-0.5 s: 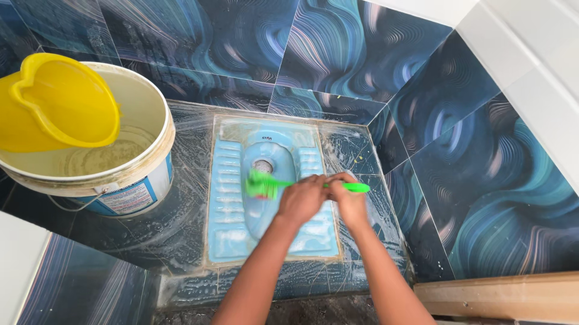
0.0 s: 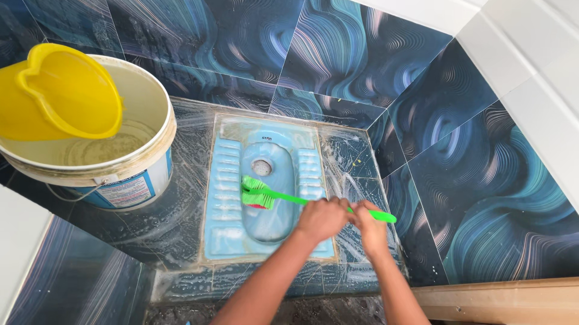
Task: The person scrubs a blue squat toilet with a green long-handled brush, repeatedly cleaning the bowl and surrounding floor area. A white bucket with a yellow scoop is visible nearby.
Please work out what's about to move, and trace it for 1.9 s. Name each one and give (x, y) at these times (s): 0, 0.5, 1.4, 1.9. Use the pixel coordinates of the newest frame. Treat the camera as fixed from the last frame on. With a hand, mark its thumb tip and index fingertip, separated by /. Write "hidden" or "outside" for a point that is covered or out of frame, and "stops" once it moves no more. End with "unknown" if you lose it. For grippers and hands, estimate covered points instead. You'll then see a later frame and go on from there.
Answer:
green long-handled toilet brush: (303, 201) (296, 196) (282, 184) (310, 209)
left hand: (343, 215)/(336, 210) (329, 195)/(324, 185) (305, 203)/(301, 202) (352, 196)/(346, 190)
right hand: (358, 210)/(351, 211) (333, 185)/(332, 194) (304, 209)/(306, 202) (351, 184)/(346, 199)

